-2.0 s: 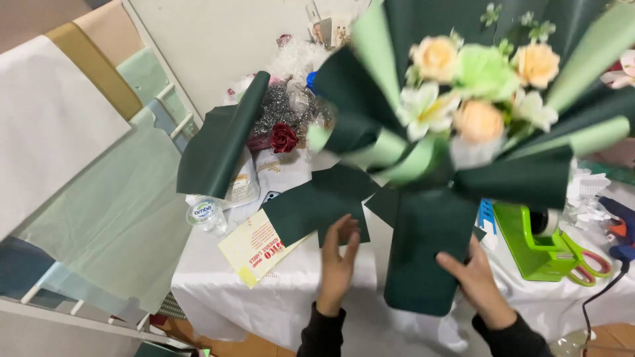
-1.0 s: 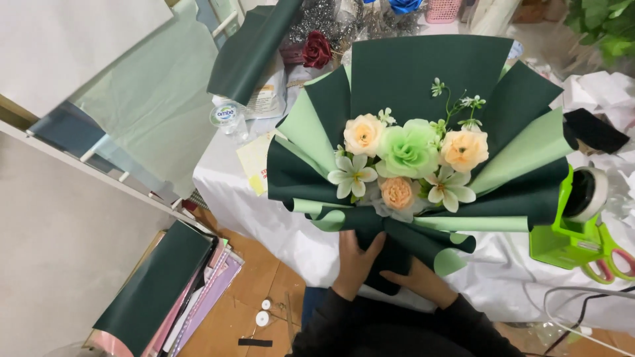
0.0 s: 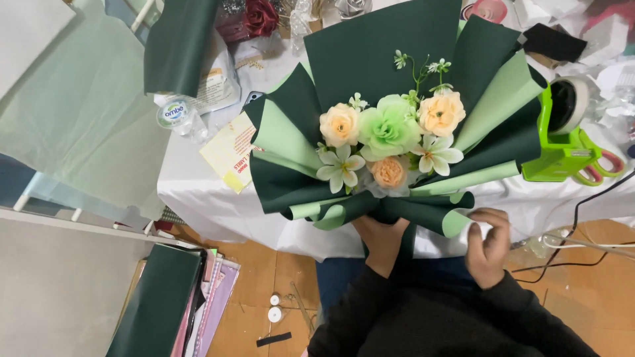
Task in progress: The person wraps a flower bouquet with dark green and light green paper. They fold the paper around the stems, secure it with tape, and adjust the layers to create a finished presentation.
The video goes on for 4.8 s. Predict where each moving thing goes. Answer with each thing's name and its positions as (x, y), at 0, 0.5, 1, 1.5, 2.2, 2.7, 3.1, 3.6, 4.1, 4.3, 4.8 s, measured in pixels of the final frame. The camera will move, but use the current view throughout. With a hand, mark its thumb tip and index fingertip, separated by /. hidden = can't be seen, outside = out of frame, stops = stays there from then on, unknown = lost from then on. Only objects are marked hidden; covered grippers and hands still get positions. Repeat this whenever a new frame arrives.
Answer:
flower bouquet wrapped in green paper: (388, 167) (428, 166) (425, 166) (412, 167) (413, 176) stops
left hand: (405, 206)/(358, 188) (394, 234)/(338, 226) (412, 242)/(394, 248) (429, 224)/(424, 225) (419, 223)/(422, 226) (422, 225)/(424, 225) (422, 225)/(421, 226) (425, 225)/(412, 225) (425, 228)/(414, 221) stops
right hand: (476, 222)/(474, 217) (430, 229)/(441, 203) (437, 215)/(444, 200) (464, 228)/(467, 226) (466, 233)/(461, 231) (464, 235)/(457, 233) (465, 266)/(488, 242) (461, 233)/(463, 238) (449, 235)/(476, 216) (434, 227)/(450, 210) (443, 215)/(444, 210)

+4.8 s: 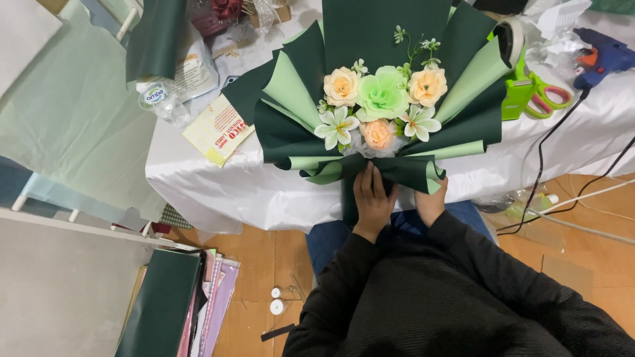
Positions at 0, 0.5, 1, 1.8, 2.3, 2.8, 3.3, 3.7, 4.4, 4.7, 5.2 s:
flower bouquet wrapped in green paper: (378, 130) (378, 129) (368, 123) (354, 124) (355, 125) (352, 127) stops
left hand: (399, 181)/(378, 169) (405, 187)/(377, 171) (382, 175)/(376, 163) (387, 182)/(368, 188) (383, 183)/(361, 174) (355, 172)/(356, 167) (351, 174)/(350, 178) (348, 176)/(342, 176) (348, 172)/(329, 164) (361, 173)/(339, 165) (359, 168)/(336, 163)
right hand: (411, 167)/(412, 162) (405, 158)/(406, 153) (399, 162)/(405, 155) (393, 193)/(407, 167) (397, 149)/(400, 146) (394, 152)/(395, 153) (396, 155)/(398, 155) (403, 165)/(412, 159) (358, 194)/(350, 173) (373, 201)/(363, 187) (415, 147)/(422, 153)

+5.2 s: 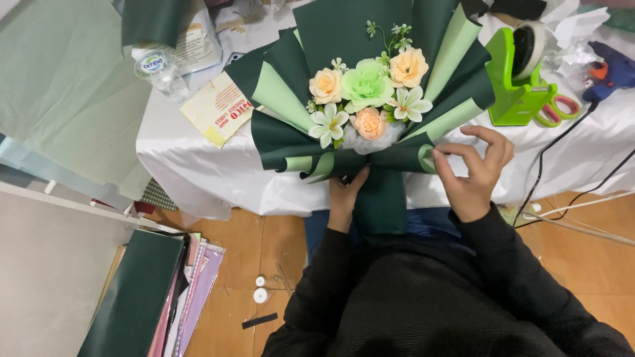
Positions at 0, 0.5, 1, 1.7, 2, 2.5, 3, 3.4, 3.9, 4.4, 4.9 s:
flower bouquet wrapped in green paper: (369, 120) (377, 115) (395, 131) (378, 131) (372, 133) (370, 111) (368, 119) (368, 112) (369, 117) (372, 121) (372, 121)
left hand: (372, 161)/(344, 154) (379, 177)/(363, 160) (383, 167)/(349, 148) (274, 163)/(284, 134) (266, 153)/(281, 126) (286, 40)/(255, 8) (288, 19)/(284, 15) (302, 35)/(279, 6) (289, 39)/(283, 26) outside (304, 197)/(294, 190)
right hand: (436, 143)/(444, 150) (477, 144)/(468, 149) (392, 171)/(400, 159) (385, 169)/(386, 157) (380, 173)/(375, 160) (522, 90)/(525, 72) (511, 113)/(500, 114) (564, 61)/(550, 57) (456, 40)/outside outside (421, 199)/(431, 180)

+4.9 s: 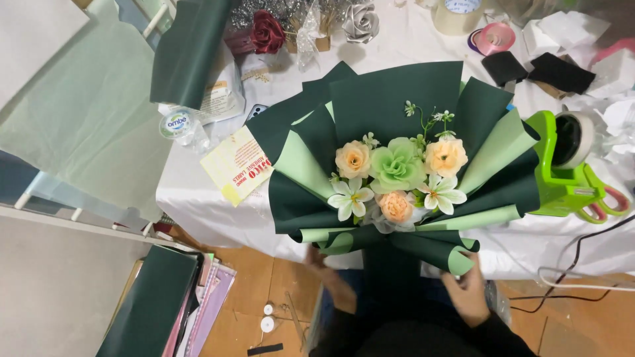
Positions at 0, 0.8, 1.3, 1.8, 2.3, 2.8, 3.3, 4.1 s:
flower bouquet wrapped in green paper: (396, 201) (394, 183) (392, 178) (397, 154) (370, 144) (364, 131) (373, 131) (373, 131)
two-tone green paper sheet: hidden hidden hidden (451, 176) (439, 173) (507, 206) (438, 213) (391, 223)
left hand: (319, 258)/(309, 245) (399, 235)/(371, 212) (384, 222)/(363, 206) (408, 225)/(368, 189) (374, 201)/(346, 175) (368, 181)/(347, 164) (386, 203)/(377, 175) (346, 192)/(357, 180)
right hand: (443, 272)/(455, 251) (398, 269)/(410, 236) (390, 270)/(406, 237) (426, 235)/(428, 210) (428, 223)/(431, 184) (552, 214)/(556, 238) (494, 283)/(452, 252) (491, 263)/(437, 223)

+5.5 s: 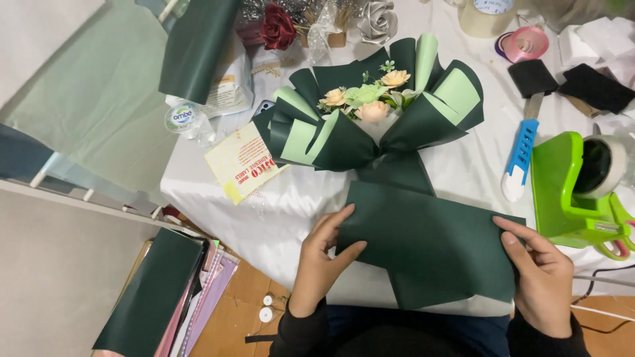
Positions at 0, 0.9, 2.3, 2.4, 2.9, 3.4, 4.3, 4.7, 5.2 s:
two-tone green paper sheet: (429, 243) (393, 250) (501, 171) (538, 139) (510, 117) (495, 115) (504, 102) stops
left hand: (363, 243)/(355, 206) (325, 253)/(319, 241) (316, 186)/(323, 178) (292, 182)/(306, 180) (309, 174)/(319, 181) (319, 171)/(320, 189) stops
right hand: (506, 234)/(501, 219) (442, 268)/(442, 248) (534, 219)/(537, 212) (554, 200)/(546, 191) (531, 156)/(499, 144) (519, 158)/(491, 149) (528, 158)/(500, 139) stops

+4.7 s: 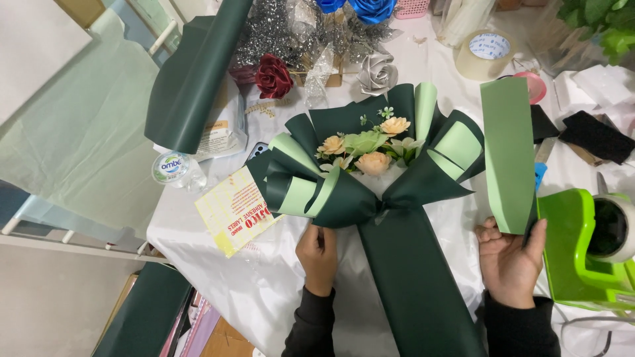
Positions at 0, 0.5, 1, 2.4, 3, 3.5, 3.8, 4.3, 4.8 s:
two-tone green paper sheet: (509, 157) (508, 154) (503, 153) (461, 320) (449, 304) (418, 295) (429, 277) (413, 297) (431, 292)
left hand: (324, 224)/(323, 246) (323, 224)/(324, 246) (315, 223)/(323, 236) (436, 286)/(381, 228) (416, 279)/(372, 215) (377, 259)/(358, 220) (396, 273)/(364, 232) (377, 295)/(384, 267) (397, 283)/(395, 252)
right hand: (543, 220)/(512, 196) (542, 219)/(509, 196) (546, 217)/(508, 213) outside/(508, 316) (470, 343)/(462, 303) outside/(453, 300) (424, 351)/(471, 266) outside/(440, 274) (454, 346)/(462, 276)

